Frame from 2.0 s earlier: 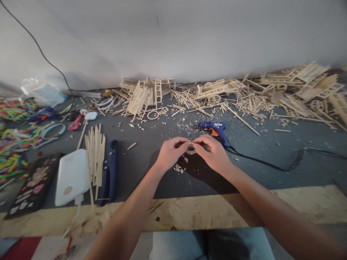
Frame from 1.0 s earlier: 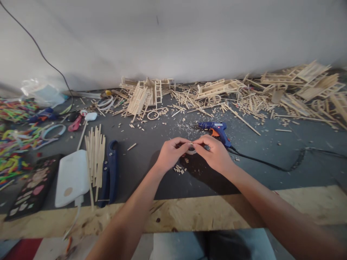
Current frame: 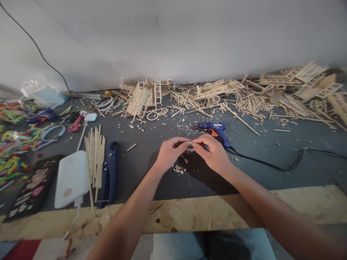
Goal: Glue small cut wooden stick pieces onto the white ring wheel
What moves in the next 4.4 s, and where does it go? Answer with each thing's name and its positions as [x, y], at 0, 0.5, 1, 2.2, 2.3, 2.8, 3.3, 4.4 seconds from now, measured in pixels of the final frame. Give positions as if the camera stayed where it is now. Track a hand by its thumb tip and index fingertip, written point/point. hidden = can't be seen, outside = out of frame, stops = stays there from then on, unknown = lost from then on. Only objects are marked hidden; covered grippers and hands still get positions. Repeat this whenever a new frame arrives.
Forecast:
right hand: [194, 144]/[191, 145] [193, 145]/[191, 145] [192, 146]/[191, 145] [192, 146]/[191, 144] [192, 146]/[191, 145] [191, 149]/[189, 148] [190, 148]/[189, 148] [196, 143]/[198, 145]

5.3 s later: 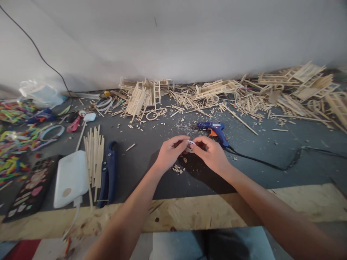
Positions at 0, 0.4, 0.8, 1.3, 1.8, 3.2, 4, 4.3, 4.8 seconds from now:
blue hot glue gun: [214, 129] [214, 129] [214, 129] [214, 129] [214, 129] [214, 129] [215, 129] [215, 127] [222, 117]
left hand: [188, 142]/[189, 139] [187, 141]/[189, 140] [187, 141]/[189, 141] [188, 140]/[189, 140] [191, 144]/[191, 144] [192, 146]/[192, 146] [187, 140]/[187, 141] [185, 138]/[186, 140] [185, 138]/[185, 139]
right hand: [191, 145]/[191, 146] [191, 146]/[191, 146] [191, 145]/[191, 146] [192, 144]/[192, 144] [194, 143]/[192, 145] [194, 144]/[193, 146] [219, 133]/[224, 129] [220, 134]/[223, 131] [226, 125]/[238, 126]

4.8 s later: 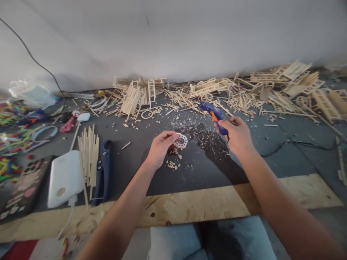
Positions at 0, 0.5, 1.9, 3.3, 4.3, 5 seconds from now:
white ring wheel: [181, 141] [180, 141] [184, 142] [187, 144] [188, 146] [181, 139]
blue hot glue gun: [214, 114] [209, 126] [206, 125] [202, 127] [201, 128] [206, 127]
left hand: [178, 135]/[178, 136] [178, 135]/[178, 137] [180, 138]/[180, 139] [183, 140]/[184, 140] [183, 141]/[185, 141] [177, 135]/[176, 133]
right hand: [218, 122]/[229, 122] [212, 127]/[211, 132] [199, 131]/[197, 132] [191, 142]/[192, 135] [189, 144]/[189, 136] [196, 134]/[194, 133]

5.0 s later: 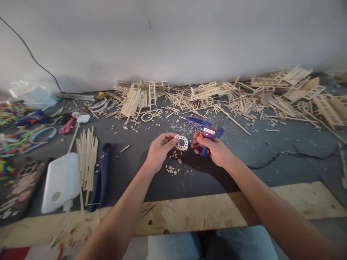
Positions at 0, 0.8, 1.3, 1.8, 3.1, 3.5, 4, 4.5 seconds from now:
white ring wheel: [182, 143] [175, 140] [175, 140] [175, 140] [169, 135] [170, 135] [171, 136] [179, 144]
small cut wooden stick piece: hidden hidden hidden hidden hidden hidden [176, 156] [191, 140]
left hand: [178, 139]/[177, 136] [172, 136]/[172, 133] [172, 136]/[172, 134] [172, 136]/[172, 133] [167, 132]/[164, 129] [168, 132]/[165, 129] [169, 133]/[167, 130] [177, 140]/[177, 137]
right hand: [196, 139]/[195, 137] [197, 143]/[201, 149] [196, 144]/[202, 151] [196, 144]/[202, 151] [185, 153]/[181, 150] [175, 160]/[168, 158] [179, 155]/[177, 157] [192, 140]/[191, 138]

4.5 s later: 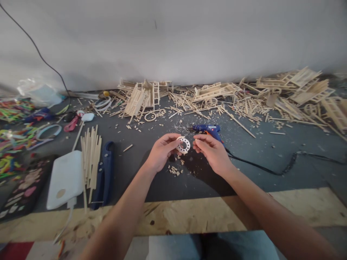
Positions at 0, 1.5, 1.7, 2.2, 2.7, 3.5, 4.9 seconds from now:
white ring wheel: [183, 145] [189, 151] [189, 152] [188, 153] [189, 153] [188, 152] [186, 150]
left hand: [181, 141]/[181, 138] [188, 145]/[185, 146] [188, 146]/[185, 147] [188, 146]/[185, 147] [188, 146]/[185, 147] [187, 145]/[184, 147] [185, 142]/[184, 143]
right hand: [196, 141]/[195, 139] [194, 143]/[194, 147] [193, 144]/[193, 147] [192, 144]/[193, 148] [192, 145]/[193, 149] [192, 144]/[191, 144] [209, 134]/[208, 137]

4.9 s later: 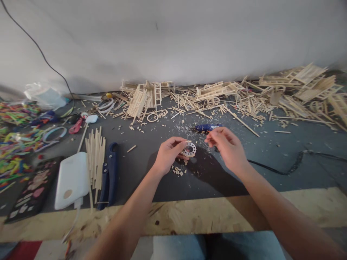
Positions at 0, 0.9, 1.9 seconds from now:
white ring wheel: [189, 149] [182, 142] [181, 141]
blue hot glue gun: [210, 129] [220, 126] [216, 137]
left hand: [187, 142]/[187, 143] [179, 135]/[179, 137] [177, 135]/[177, 136]
right hand: [211, 133]/[211, 137] [218, 133]/[224, 134] [204, 145]/[208, 148]

